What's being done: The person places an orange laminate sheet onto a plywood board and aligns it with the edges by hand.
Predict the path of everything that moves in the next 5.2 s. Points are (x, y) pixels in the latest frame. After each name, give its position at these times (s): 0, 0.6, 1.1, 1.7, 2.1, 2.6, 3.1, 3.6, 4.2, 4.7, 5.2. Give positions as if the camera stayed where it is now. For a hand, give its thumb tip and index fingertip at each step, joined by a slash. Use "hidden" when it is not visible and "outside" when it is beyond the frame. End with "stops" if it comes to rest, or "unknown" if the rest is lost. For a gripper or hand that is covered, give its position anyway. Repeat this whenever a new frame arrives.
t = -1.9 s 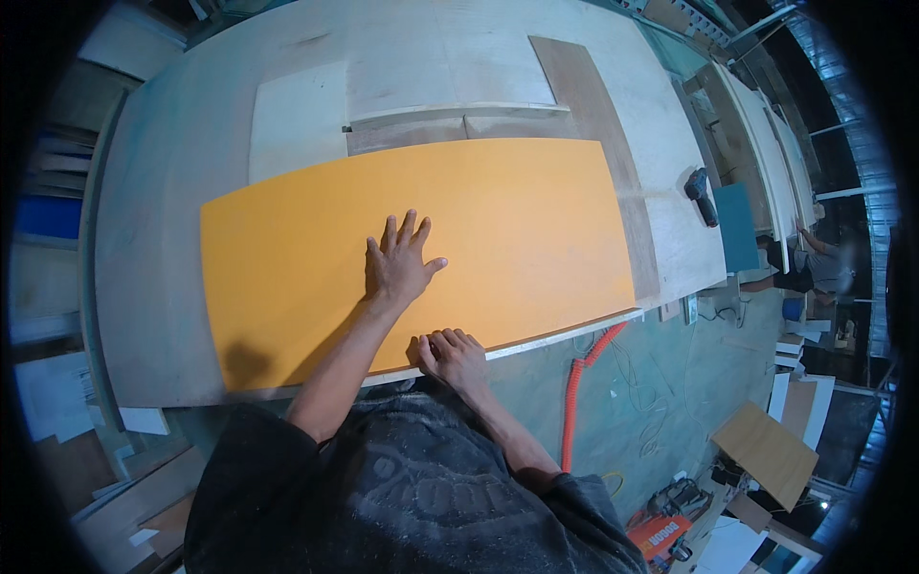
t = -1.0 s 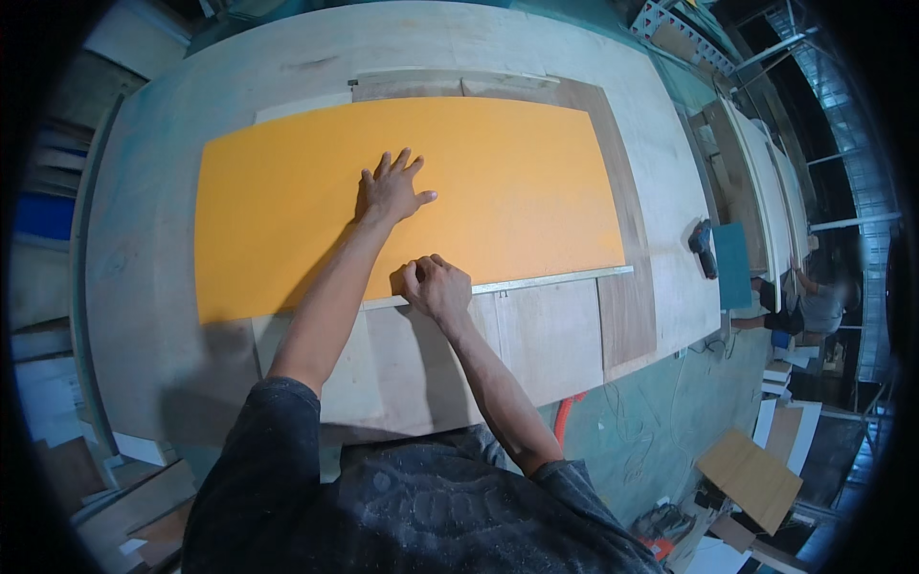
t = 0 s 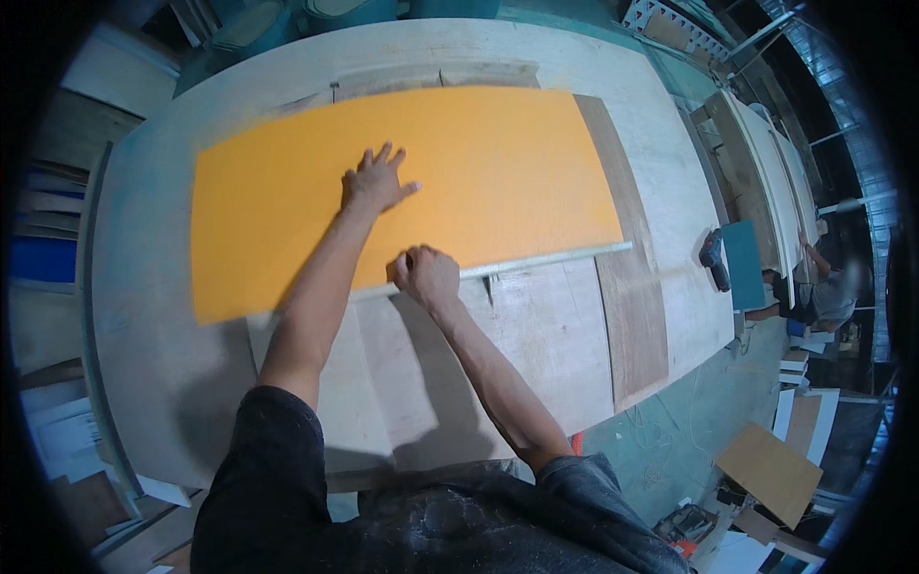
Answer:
orange laminate sheet: (414, 182) (447, 398) (452, 428) (456, 415) (455, 415) (454, 414) (455, 419) (442, 421) (444, 436) (445, 399) (434, 326)
plywood saw sled with wooden rails: (481, 270) (519, 466) (515, 480) (515, 480) (515, 480) (515, 480) (515, 480) (515, 480) (523, 489) (522, 468) (515, 412)
left hand: (415, 189)/(399, 151) (463, 410)/(444, 369) (414, 446)/(394, 422) (257, 477)/(256, 478) (259, 478)/(258, 479) (256, 474)/(250, 477) (263, 479)/(254, 479) (261, 485)/(249, 485) (479, 432)/(465, 400) (472, 400)/(457, 365) (453, 321)/(438, 285)
right hand: (402, 257)/(411, 265) (455, 479)/(459, 476) (547, 459)/(552, 453) (635, 407)/(640, 410) (638, 403)/(642, 407) (636, 405)/(644, 406) (642, 407)/(651, 408) (637, 405)/(646, 403) (459, 507)/(466, 499) (456, 482)/(457, 473) (436, 419)/(440, 411)

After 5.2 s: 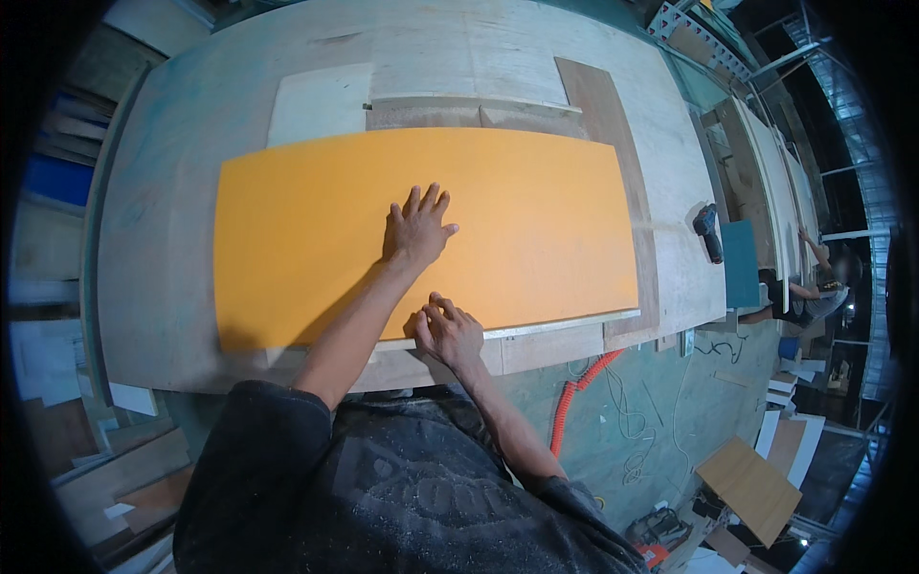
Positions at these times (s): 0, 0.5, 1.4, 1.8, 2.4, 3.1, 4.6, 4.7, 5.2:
orange laminate sheet: (434, 227) (433, 165) (430, 84) (435, 93) (441, 286) (438, 321) (440, 304) stops
plywood saw sled with wooden rails: (503, 333) (497, 266) (485, 148) (489, 165) (506, 390) (500, 424) stops
right hand: (423, 316)/(428, 310) (418, 242)/(423, 243) (414, 124)/(418, 132) (415, 150)/(418, 156) (432, 377)/(435, 365) (545, 381)/(555, 376) (629, 345)/(627, 348) (629, 345)/(627, 348) (636, 344)/(635, 345)

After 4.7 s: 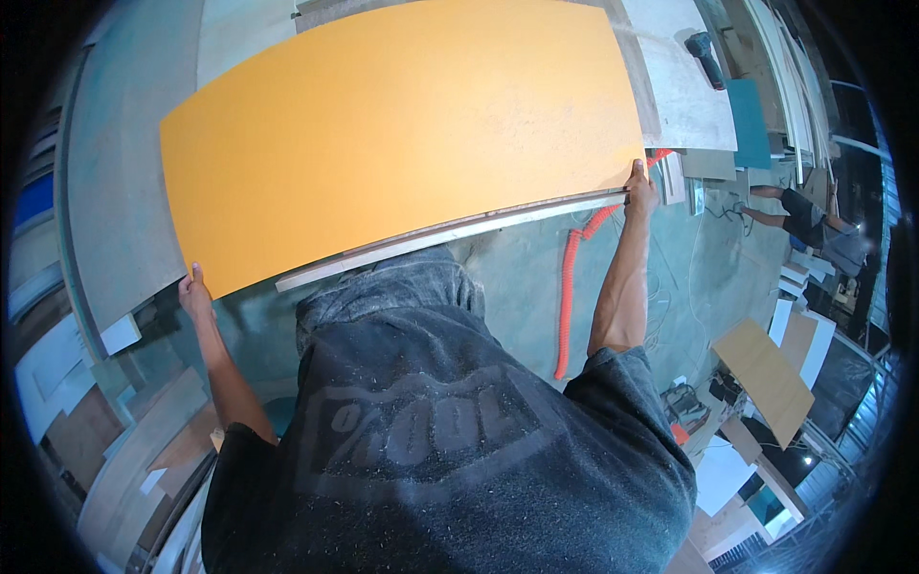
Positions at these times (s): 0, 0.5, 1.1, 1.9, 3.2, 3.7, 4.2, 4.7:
orange laminate sheet: (402, 113) (410, 117) (398, 123) (418, 121) (393, 43) outside outside outside
plywood saw sled with wooden rails: (482, 225) (482, 225) (482, 225) (482, 225) (466, 119) (443, 36) outside outside
left hand: (195, 262)/(193, 273) (203, 263)/(202, 270) (194, 265)/(191, 266) (245, 208)/(219, 204) (410, 48)/(393, 18) outside outside outside
right hand: (636, 159)/(635, 166) (644, 164)/(643, 168) (637, 167)/(638, 172) (644, 185)/(650, 187) (364, 132)/(374, 130) (351, 64)/(361, 67) (345, 9)/(353, 14) outside

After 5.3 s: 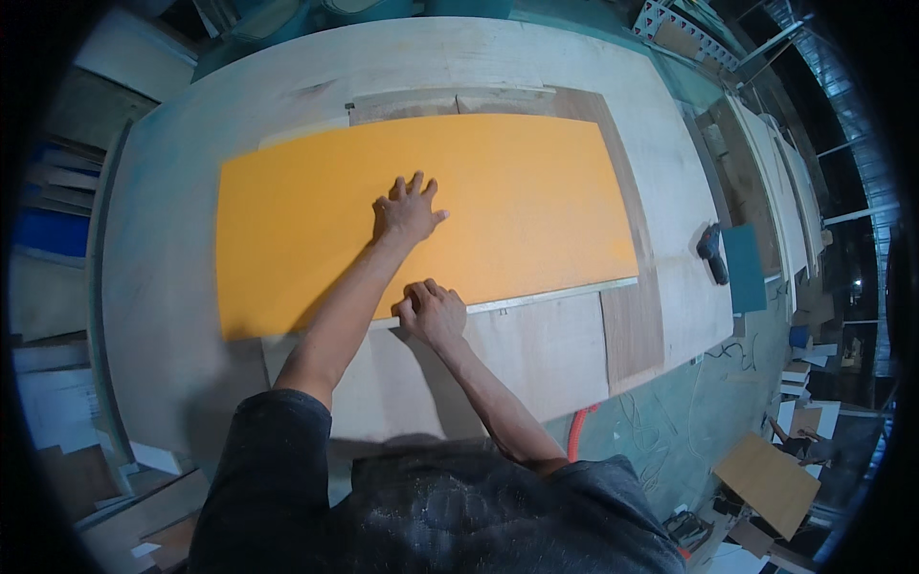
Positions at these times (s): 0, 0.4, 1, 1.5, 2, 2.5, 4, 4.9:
orange laminate sheet: (434, 211) (448, 345) (455, 395) (474, 375) (464, 377) (461, 374) (465, 380) (455, 359)
plywood saw sled with wooden rails: (494, 306) (514, 466) (527, 526) (527, 526) (527, 526) (527, 526) (527, 526) (521, 492)
left hand: (443, 214)/(430, 180) (465, 346)/(451, 308) (441, 401)/(428, 371) (261, 430)/(265, 432) (255, 433)/(250, 429) (260, 430)/(253, 444) (444, 382)/(425, 348) (437, 280)/(411, 245)
right hand: (406, 299)/(411, 296) (434, 432)/(438, 426) (481, 460)/(484, 453) (642, 383)/(647, 393) (642, 384)/(646, 390) (647, 385)/(650, 387) (524, 454)/(530, 449) (443, 448)/(449, 451)

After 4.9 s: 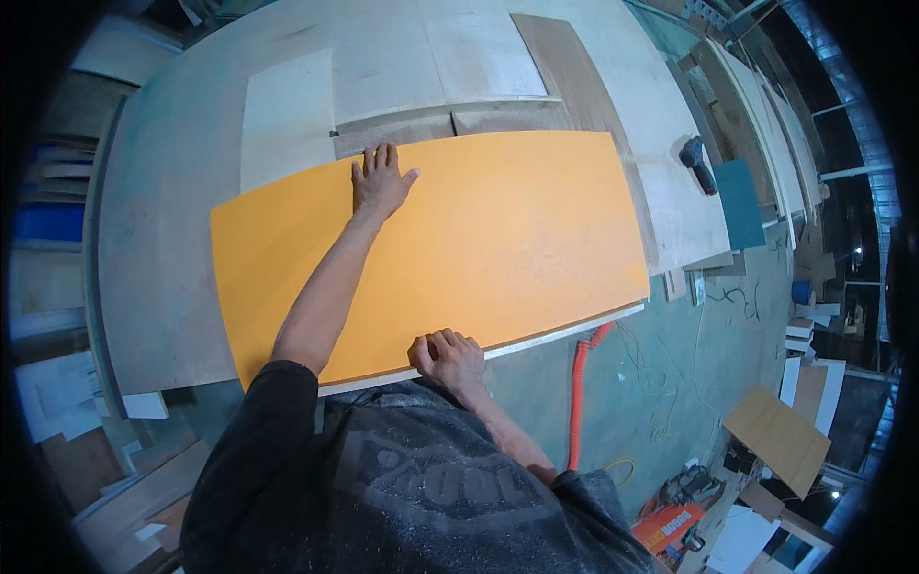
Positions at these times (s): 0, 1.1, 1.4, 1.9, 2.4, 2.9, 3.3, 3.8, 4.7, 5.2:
orange laminate sheet: (437, 244) (426, 178) (419, 145) (411, 96) (406, 58) (412, 89) (431, 191) (452, 265) (455, 255) (456, 266)
plywood saw sled with wooden rails: (507, 350) (484, 256) (470, 199) (452, 129) (444, 88) (456, 124) (495, 278) (519, 375) (523, 365) (511, 380)
right hand: (426, 338)/(434, 342) (413, 258)/(420, 262) (402, 209)/(409, 216) (389, 144)/(399, 155) (382, 97)/(390, 106) (389, 136)/(395, 143) (417, 275)/(422, 278) (439, 365)/(444, 366) (428, 372)/(437, 368) (626, 327)/(628, 327)

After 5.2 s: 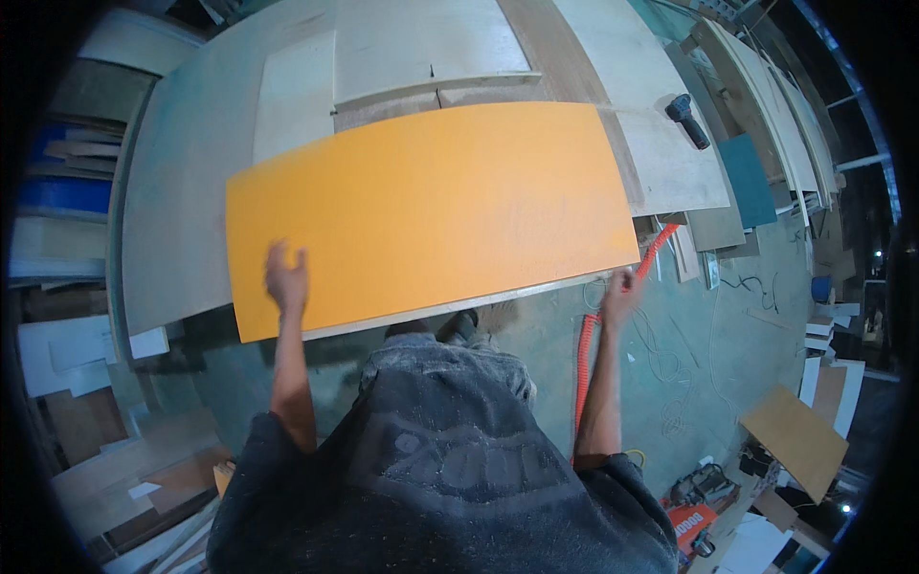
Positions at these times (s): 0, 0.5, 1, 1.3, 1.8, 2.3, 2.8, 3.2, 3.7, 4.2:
orange laminate sheet: (437, 208) (429, 213) (430, 210) (432, 217) (434, 218) (435, 217) (434, 214) (438, 212) (436, 212) (421, 146)
plywood saw sled with wooden rails: (488, 298) (488, 298) (488, 298) (488, 298) (488, 298) (488, 298) (488, 298) (488, 298) (488, 305) (472, 214)
left hand: (301, 257)/(281, 246) (275, 324)/(277, 323) (274, 326)/(277, 323) (278, 323)/(281, 318) (277, 326)/(283, 321) (276, 328)/(283, 323) (277, 328)/(285, 326) (296, 294)/(273, 300) (438, 209)/(420, 165) (425, 137)/(409, 105)
right hand: (608, 268)/(611, 271) (624, 247)/(622, 246) (627, 247)/(627, 245) (633, 251)/(628, 249) (631, 252)/(627, 247) (630, 255)/(625, 253) (626, 254)/(624, 252) (581, 256)/(600, 257) (410, 302)/(419, 302) (395, 218)/(404, 222)

